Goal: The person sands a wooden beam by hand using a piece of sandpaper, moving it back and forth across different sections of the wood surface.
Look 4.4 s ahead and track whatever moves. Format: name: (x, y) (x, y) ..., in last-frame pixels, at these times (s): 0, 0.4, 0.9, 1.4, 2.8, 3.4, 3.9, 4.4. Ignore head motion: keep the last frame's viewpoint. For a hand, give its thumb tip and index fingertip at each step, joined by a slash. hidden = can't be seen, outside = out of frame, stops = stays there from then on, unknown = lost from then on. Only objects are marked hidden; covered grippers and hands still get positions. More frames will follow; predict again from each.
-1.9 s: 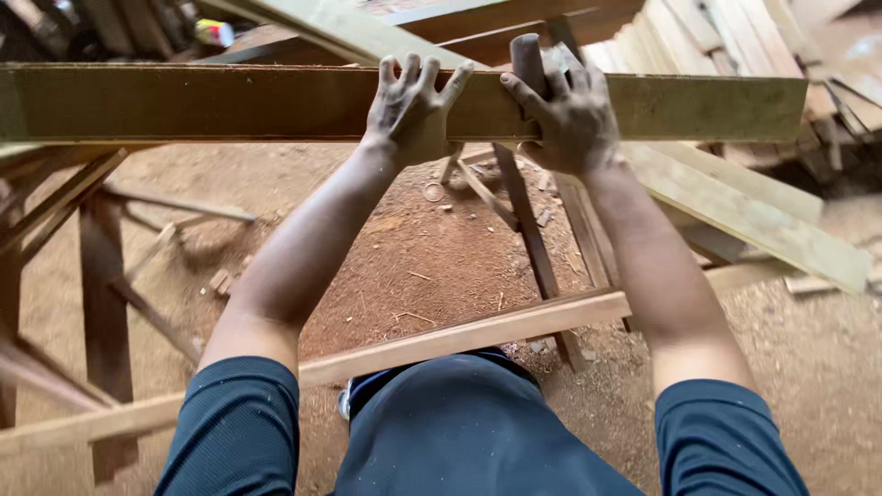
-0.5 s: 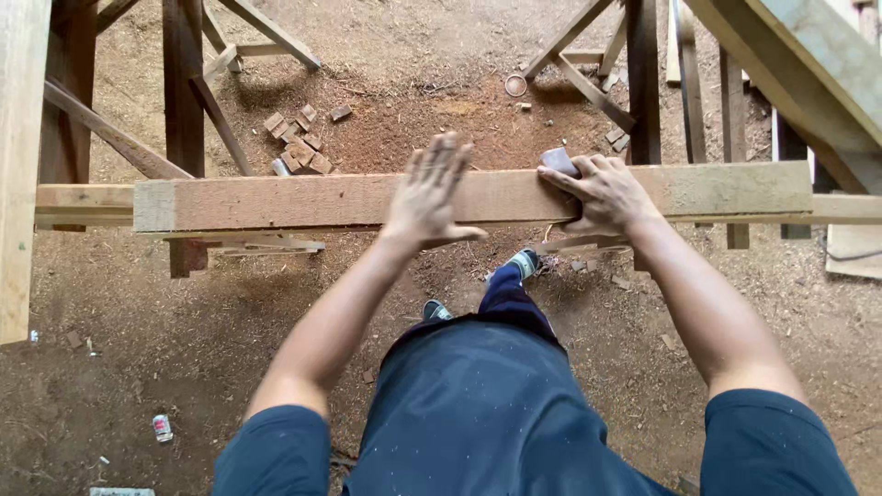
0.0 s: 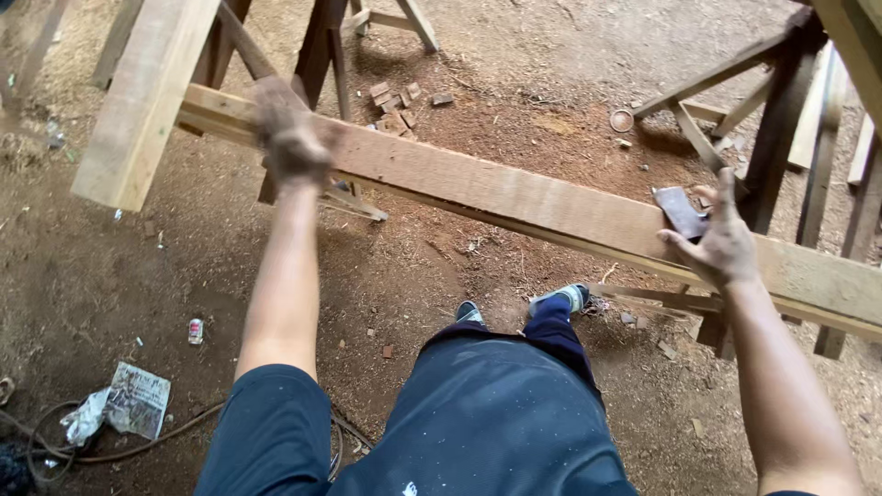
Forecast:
purple-grey piece of sandpaper: (681, 212) (548, 204) (790, 249) (724, 244) (871, 247) (865, 256) outside outside
left hand: (349, 126)/(265, 65) (479, 219)/(487, 135) (482, 235)/(481, 158) (488, 246)/(490, 171) (802, 388)/(816, 348) (791, 412)/(773, 384) (698, 310)/(733, 230) (713, 317)/(741, 230)
right hand: (664, 241)/(728, 178) (553, 211)/(558, 190) (736, 245)/(749, 250) (700, 255)/(694, 259) (867, 264)/(835, 260) (868, 274)/(837, 264) outside outside

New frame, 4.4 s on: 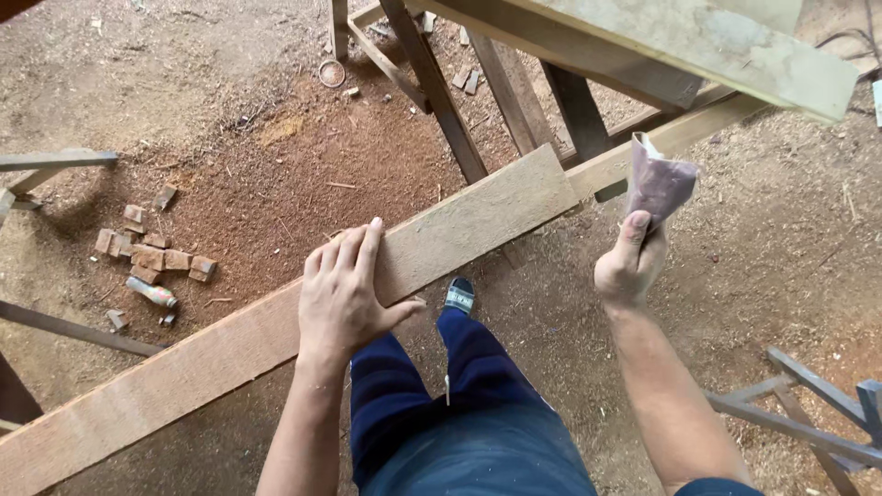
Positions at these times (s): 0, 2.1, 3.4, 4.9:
purple-grey piece of sandpaper: (657, 182) (526, 159) (482, 191) (541, 153)
left hand: (424, 311)/(373, 218) (417, 287)/(377, 206) (410, 285)/(374, 211) (411, 281)/(345, 227)
right hand: (643, 218)/(623, 209) (519, 187)/(509, 153) (450, 215)/(483, 148) (494, 145)/(496, 125)

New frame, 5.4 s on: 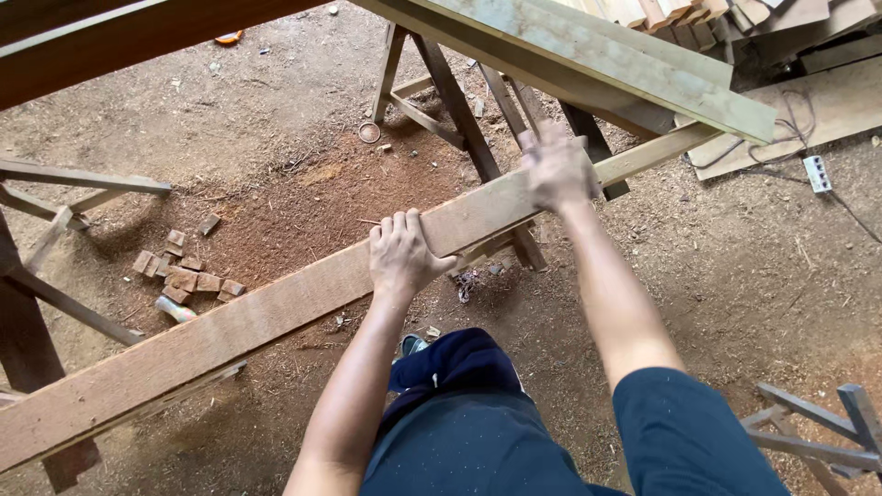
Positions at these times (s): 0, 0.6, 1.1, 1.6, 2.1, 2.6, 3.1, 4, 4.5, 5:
purple-grey piece of sandpaper: (562, 171) (560, 176) (513, 210) (492, 222) (492, 222) (506, 197) (557, 187) (502, 200) (556, 195) (460, 220)
left hand: (462, 260)/(409, 219) (464, 264)/(411, 219) (458, 269)/(415, 220) (451, 264)/(408, 214) (447, 273)/(398, 230) (444, 267)/(392, 227) (446, 268)/(392, 225) (446, 270)/(392, 226) (445, 270)/(393, 222) (446, 257)/(392, 214)
right hand: (538, 161)/(532, 157) (530, 167)/(530, 138) (488, 192)/(484, 179) (440, 234)/(429, 197) (450, 234)/(442, 197) (463, 211)/(453, 182) (504, 182)/(506, 145) (456, 206)/(456, 165) (516, 197)/(506, 161) (418, 235)/(405, 198)

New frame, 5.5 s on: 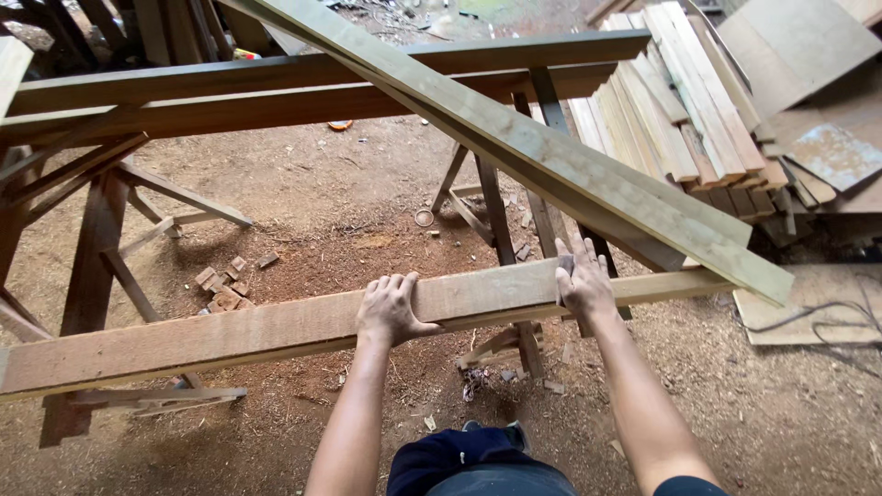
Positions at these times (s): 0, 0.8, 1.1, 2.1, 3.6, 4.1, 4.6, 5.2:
purple-grey piece of sandpaper: (569, 269) (536, 289) (565, 292) (506, 300) (512, 298) (501, 295) (515, 294) (480, 294)
left hand: (445, 332)/(412, 272) (439, 332)/(407, 278) (444, 341)/(408, 290) (442, 336)/(407, 289) (448, 336)/(409, 291) (449, 334)/(412, 283) stops
right hand: (558, 270)/(560, 238) (504, 284)/(504, 250) (514, 282)/(524, 247) (475, 301)/(480, 265) (482, 298)/(478, 262) (475, 308)/(472, 270) (488, 301)/(482, 258) (457, 301)/(451, 265)

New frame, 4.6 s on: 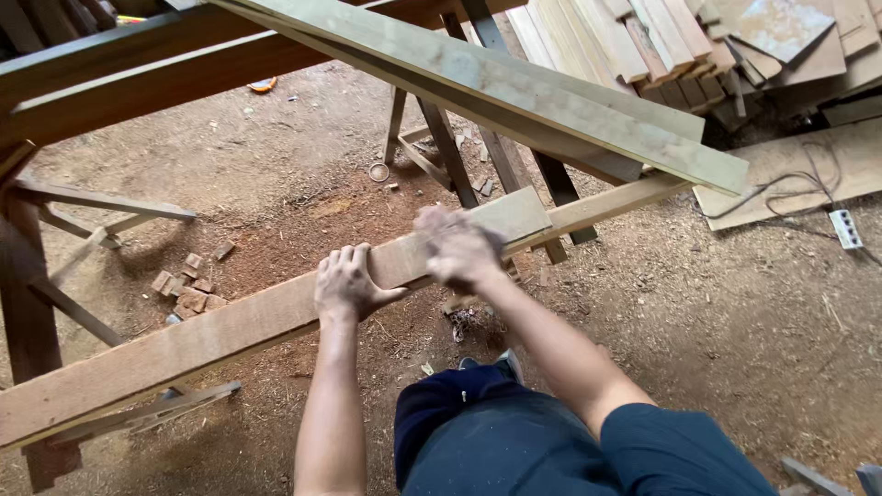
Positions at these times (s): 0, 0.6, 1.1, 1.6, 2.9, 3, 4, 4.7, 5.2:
purple-grey piece of sandpaper: (471, 241) (435, 248) (514, 219) (529, 214) (433, 240) (433, 242) (333, 283) (395, 239) (298, 274)
left hand: (409, 293)/(361, 251) (407, 293)/(363, 250) (405, 298)/(360, 253) (406, 300)/(359, 250) (295, 332)/(254, 279) (294, 331)/(253, 279) (288, 322)/(248, 280) (288, 326)/(244, 274) (292, 280)/(310, 271)
right hand: (445, 254)/(431, 211) (411, 261)/(398, 225) (468, 223)/(470, 190) (499, 208)/(501, 167) (392, 233)/(386, 198) (388, 232)/(390, 207) (290, 291)/(286, 251) (382, 240)/(387, 226) (286, 323)/(276, 316)

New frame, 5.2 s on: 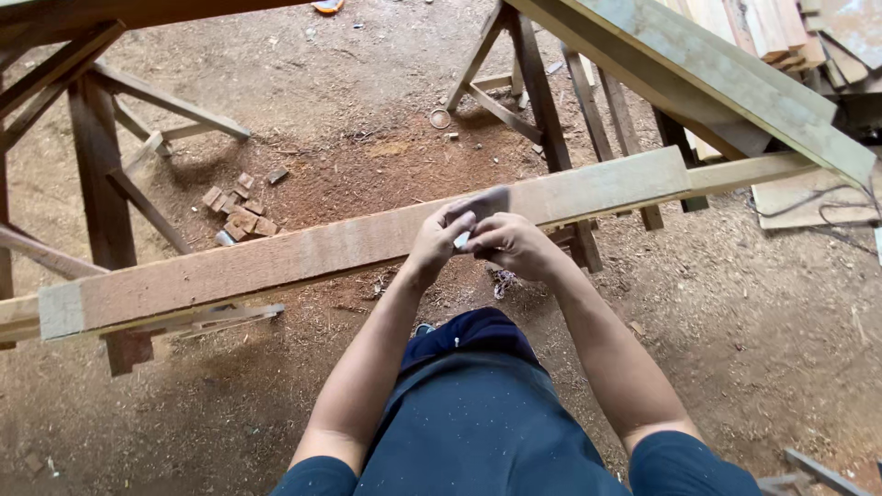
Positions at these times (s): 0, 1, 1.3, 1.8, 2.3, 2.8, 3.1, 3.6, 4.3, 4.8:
purple-grey piece of sandpaper: (480, 208) (482, 214) (485, 227) (482, 230) (459, 222) (471, 220) (472, 218) (479, 226) (481, 233) (502, 215)
left hand: (465, 215)/(471, 209) (481, 245)/(478, 205) (467, 232)/(473, 217) (466, 233)/(470, 222) (447, 239)/(452, 225) (475, 241)/(482, 219) (487, 245)/(489, 224) (483, 251)/(494, 232) (491, 262)/(491, 260) (482, 214)/(474, 209)
right hand: (477, 253)/(467, 245) (499, 257)/(496, 249) (500, 281)/(493, 231) (493, 247)/(498, 240) (500, 248)/(485, 230) (503, 238)/(501, 221) (497, 226)/(504, 222) (521, 196)/(554, 160) (493, 277)/(482, 228) (524, 207)/(500, 199)

